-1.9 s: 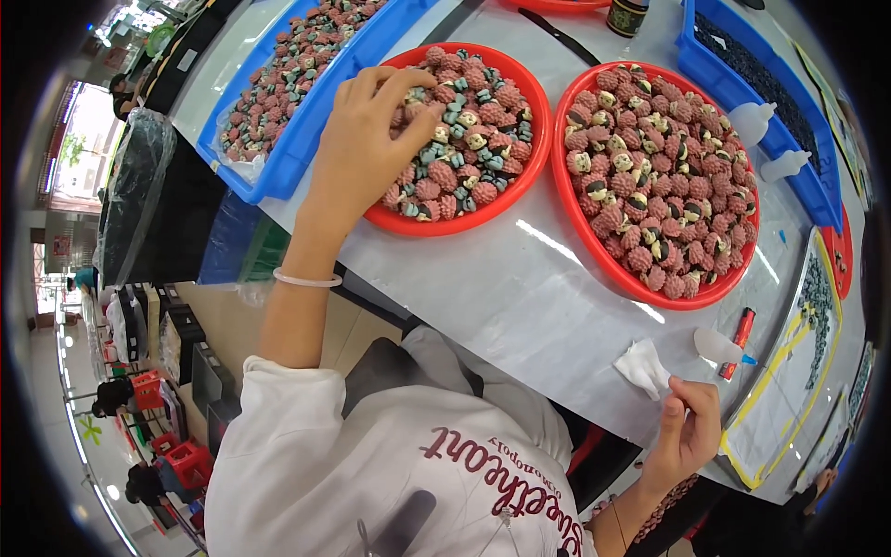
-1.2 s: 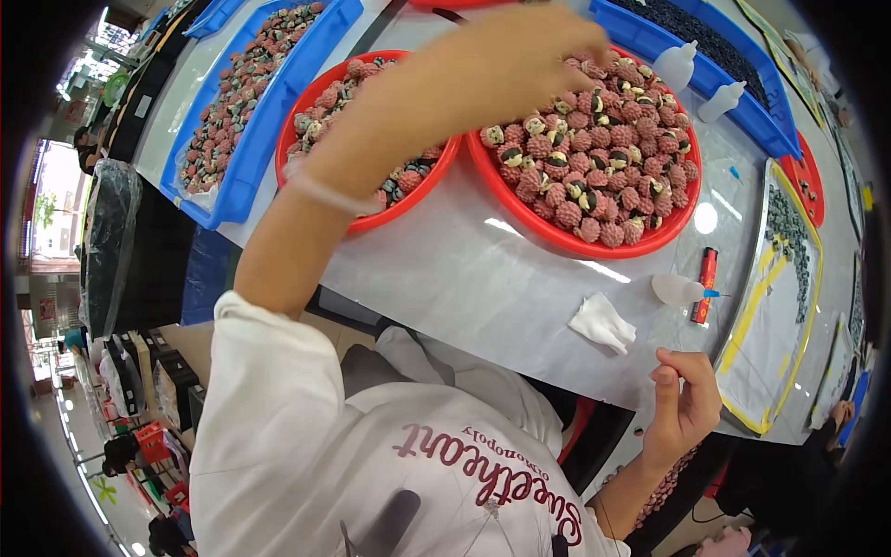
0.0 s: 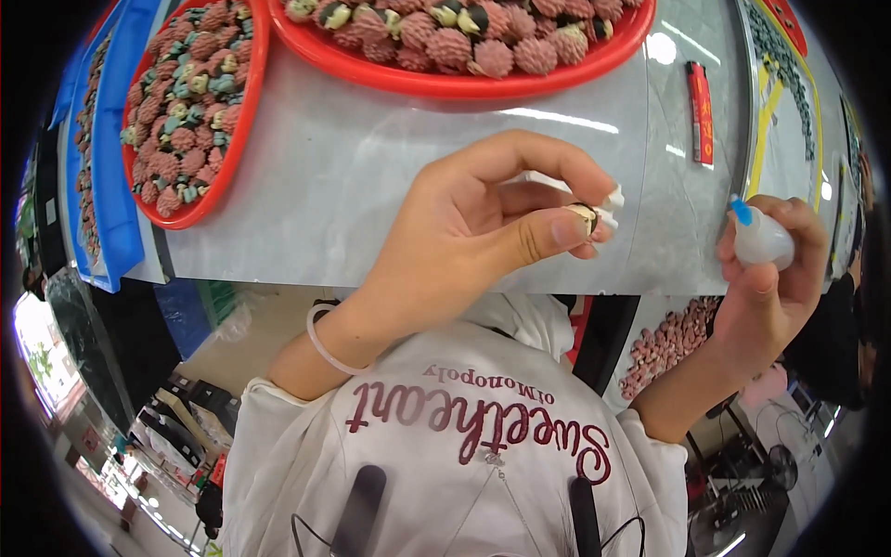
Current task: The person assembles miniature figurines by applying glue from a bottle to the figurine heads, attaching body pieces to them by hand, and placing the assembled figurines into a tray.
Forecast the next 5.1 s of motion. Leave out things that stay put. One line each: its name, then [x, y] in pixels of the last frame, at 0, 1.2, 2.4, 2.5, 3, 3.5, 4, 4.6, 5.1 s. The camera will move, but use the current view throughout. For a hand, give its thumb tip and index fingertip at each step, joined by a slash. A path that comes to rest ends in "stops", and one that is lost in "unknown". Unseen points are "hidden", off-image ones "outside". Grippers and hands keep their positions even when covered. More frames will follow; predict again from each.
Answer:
translucent glue bottle with blue needle tip: [762, 240] [719, 299] [682, 158] stops
pink-haired figurine head: [582, 220] [570, 228] [577, 224] [571, 232] [575, 224] [582, 244] [586, 257] [482, 225] hidden
small teal figurine body: hidden hidden hidden hidden [768, 254] [638, 244] [617, 262] [513, 240] hidden
left hand: [589, 221]/[596, 198] [582, 245]/[582, 194] [577, 233]/[586, 203] [570, 239]/[582, 210] [586, 236]/[584, 195] [589, 256]/[578, 202] [596, 275]/[584, 216] [514, 275]/[511, 181] [139, 117]/[137, 97]
right hand: [762, 275]/[765, 193] [715, 372]/[742, 273] [788, 87]/[790, 80] [787, 90]/[788, 83] [789, 264]/[774, 228] [631, 262]/[674, 222] [615, 267]/[646, 263] [596, 387]/[641, 267] [661, 233]/[672, 200]

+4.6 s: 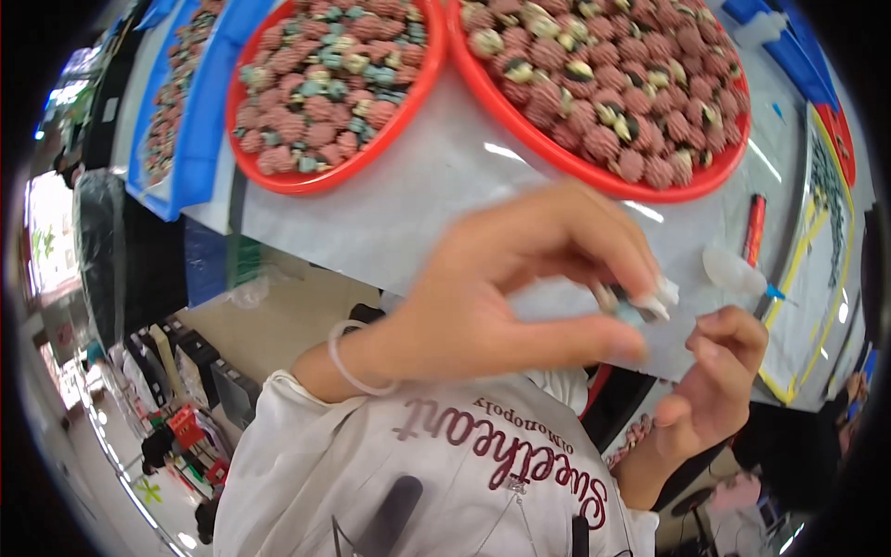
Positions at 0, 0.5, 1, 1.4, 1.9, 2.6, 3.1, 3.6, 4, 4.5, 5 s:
translucent glue bottle with blue needle tip: [734, 272] [734, 272] [734, 272] [734, 272] [734, 272] [763, 348] [746, 377] [781, 317] [724, 255] stops
left hand: [620, 337]/[641, 270] [271, 59]/[272, 38] [298, 34]/[308, 18] [609, 1]/outside [655, 351]/[682, 324] [649, 315]/[650, 278] [655, 319]/[650, 275] [670, 325]/[657, 285] [637, 310]/[634, 278] [634, 319]/[638, 292] [665, 330]/[646, 283]
right hand: [641, 434]/[693, 350] [705, 328]/[719, 304] [705, 328]/[714, 315] [716, 345]/[723, 334] [713, 272]/[736, 239] [772, 387]/[778, 310] [753, 390]/[776, 333] [776, 343]/[790, 308] [751, 264]/[767, 241] [846, 237]/[844, 226] [708, 357]/[712, 319]

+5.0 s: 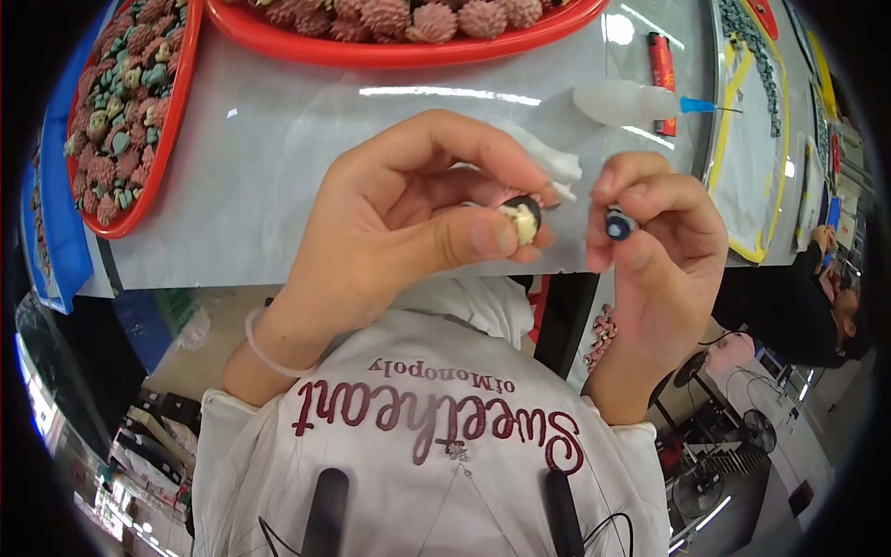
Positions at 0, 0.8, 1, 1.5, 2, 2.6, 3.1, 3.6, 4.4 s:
translucent glue bottle with blue needle tip: [624, 103] [624, 103] [624, 103] [624, 103] [624, 103] [624, 103] [709, 198] [713, 229] [700, 278]
pink-haired figurine head: [519, 219] [508, 213] [495, 199] hidden hidden hidden hidden hidden hidden
small teal figurine body: [620, 223] [541, 220] hidden hidden hidden hidden hidden hidden hidden
pink-haired figurine head: hidden hidden hidden hidden hidden hidden [525, 192] [529, 210] [522, 205]
left hand: [532, 229]/[506, 169] [525, 239]/[514, 174] [524, 245]/[539, 181] [98, 95]/[91, 76] [95, 100]/[105, 61] unknown
right hand: [634, 248]/[628, 192] [530, 232]/[572, 216] [511, 237]/[532, 208] [578, 231]/[590, 173] [608, 211]/[608, 194] [688, 183]/[700, 157] [682, 239]/[705, 145] [763, 262]/[722, 174] [699, 362]/[726, 249]

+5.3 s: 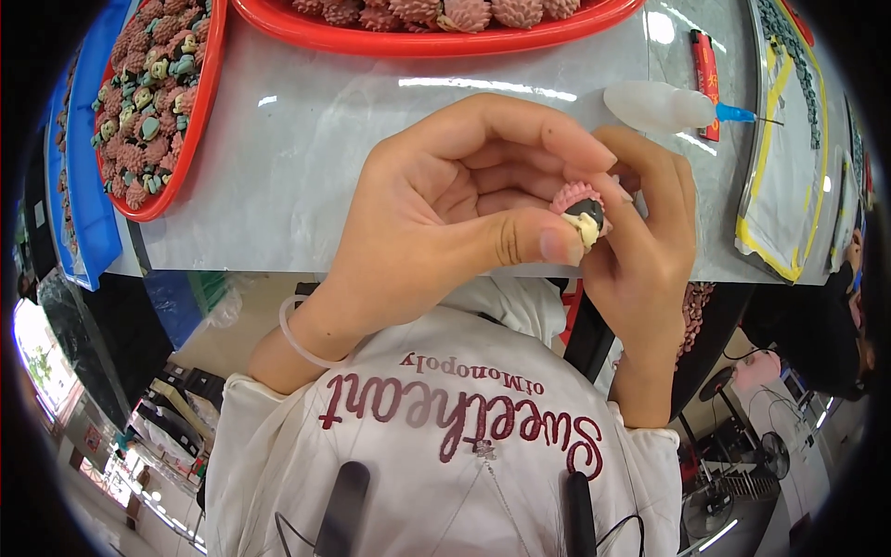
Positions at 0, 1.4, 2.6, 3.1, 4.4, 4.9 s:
crumpled white tissue: hidden [615, 264] [620, 194] stops
pink-haired figurine head: [579, 214] [581, 215] [551, 184] [557, 200] [573, 231] [577, 212]
left hand: [600, 261]/[572, 143] [609, 251]/[585, 125] [555, 204]/[550, 146] [555, 214]/[561, 156] [578, 246]/[572, 178] [582, 250]/[576, 170]
right hand: [600, 203]/[588, 163] [638, 259]/[630, 214] [809, 120]/[809, 114] [822, 110]/[821, 96] [601, 252]/[646, 235] [594, 239]/[630, 224]

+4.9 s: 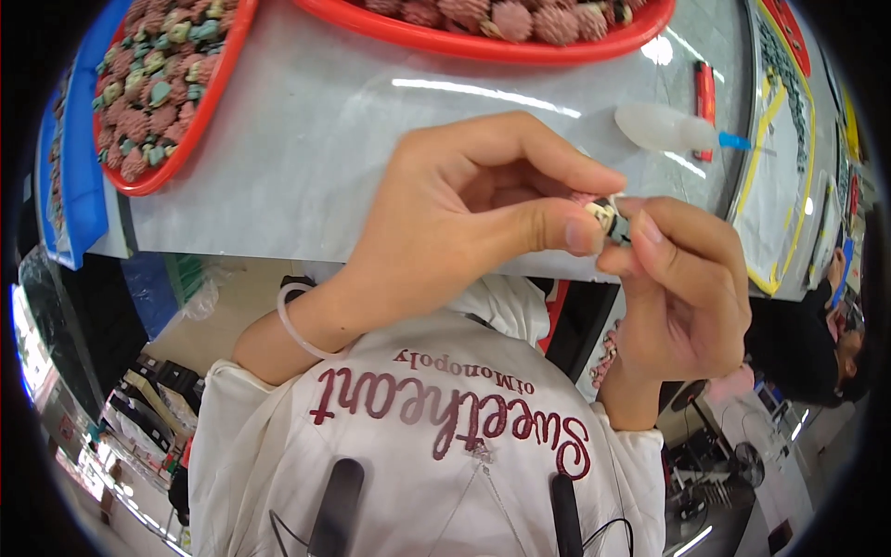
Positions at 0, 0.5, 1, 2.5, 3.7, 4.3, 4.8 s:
crumpled white tissue: [630, 203] [630, 203] [630, 203] [606, 210] [594, 180] [590, 175] [589, 191]
pink-haired figurine head: [599, 214] [589, 203] [593, 211] [633, 231] [626, 232] [621, 231] [143, 72]
small teal figurine body: [621, 230] [608, 233] [619, 234] [608, 253] [597, 241] [593, 242] hidden
left hand: [603, 246]/[598, 178] [572, 208]/[566, 145] [578, 218]/[573, 177] [584, 196]/[592, 173] [598, 280]/[571, 230] [594, 268]/[569, 229] [170, 58]/[177, 24]
right hand: [608, 240]/[643, 228] [585, 241]/[639, 216] [618, 243]/[636, 230] [572, 269]/[645, 194] [624, 257]/[646, 214] [619, 245]/[647, 214] [640, 237]/[672, 198]

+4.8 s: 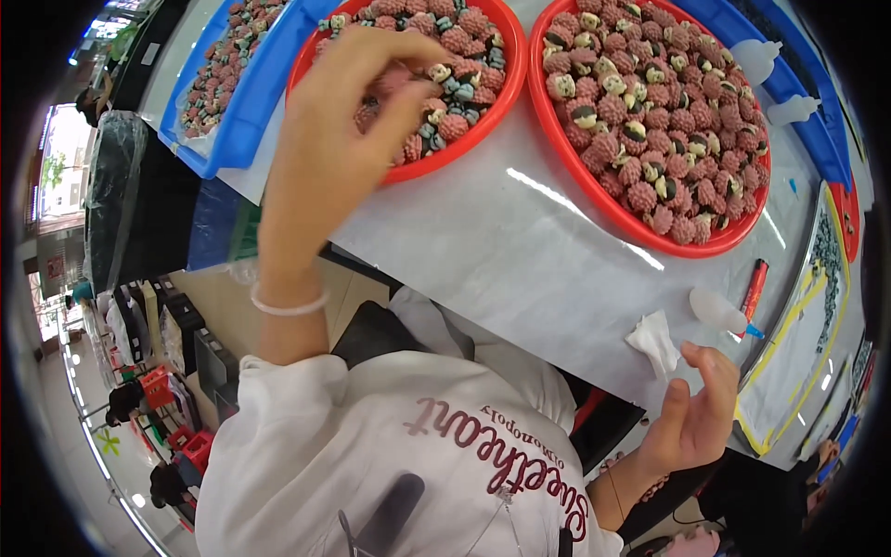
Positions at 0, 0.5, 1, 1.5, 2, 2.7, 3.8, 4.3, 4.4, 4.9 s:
translucent glue bottle with blue needle tip: [718, 311] [718, 311] [718, 311] [718, 311] [718, 311] [718, 311] [718, 311] [718, 311] [718, 314] [759, 397]
left hand: [425, 93]/[440, 66] [446, 52]/[444, 11] [436, 78]/[434, 39] [421, 82]/[424, 53] [419, 42]/outside [401, 97]/[399, 47] [703, 61]/[738, 56] [732, 237]/[740, 217] [688, 348]/[714, 326] [654, 343]/[662, 315]
right hand: [676, 375]/[704, 354] [663, 356]/[666, 340] [653, 358]/[658, 341] [661, 360]/[664, 345] [665, 358]/[666, 344] [663, 358]/[666, 346] [684, 376]/[692, 365] [726, 359]/[749, 337] [707, 323]/[730, 295] [739, 432]/[778, 376]

